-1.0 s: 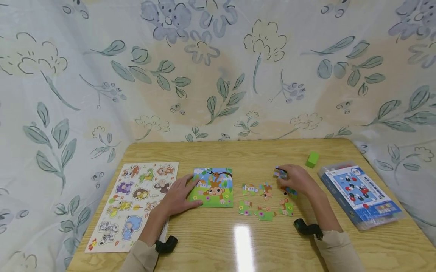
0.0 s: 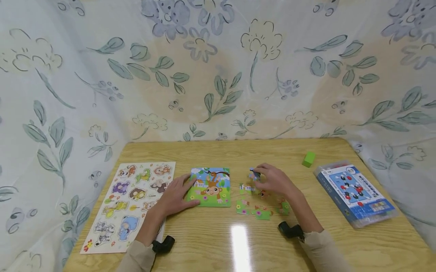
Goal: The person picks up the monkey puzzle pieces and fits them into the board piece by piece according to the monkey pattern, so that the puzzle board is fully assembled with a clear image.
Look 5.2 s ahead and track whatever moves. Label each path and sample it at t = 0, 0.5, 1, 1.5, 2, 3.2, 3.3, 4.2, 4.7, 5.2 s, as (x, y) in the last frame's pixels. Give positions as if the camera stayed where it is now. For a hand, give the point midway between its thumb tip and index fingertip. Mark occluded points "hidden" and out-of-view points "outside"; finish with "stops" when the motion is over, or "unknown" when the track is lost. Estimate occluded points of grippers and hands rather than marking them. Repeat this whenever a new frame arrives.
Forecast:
blue sky and branch puzzle piece: (255, 175) (228, 173) (221, 173) stops
right hand: (254, 177) (225, 176) (221, 178) (222, 181) stops

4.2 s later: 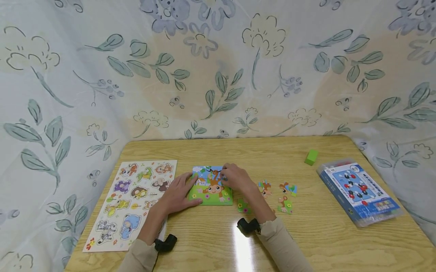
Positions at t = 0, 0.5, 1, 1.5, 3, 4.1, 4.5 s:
right hand: (223, 181) (222, 181) (222, 181) (232, 176) (246, 188) (248, 192) (250, 193)

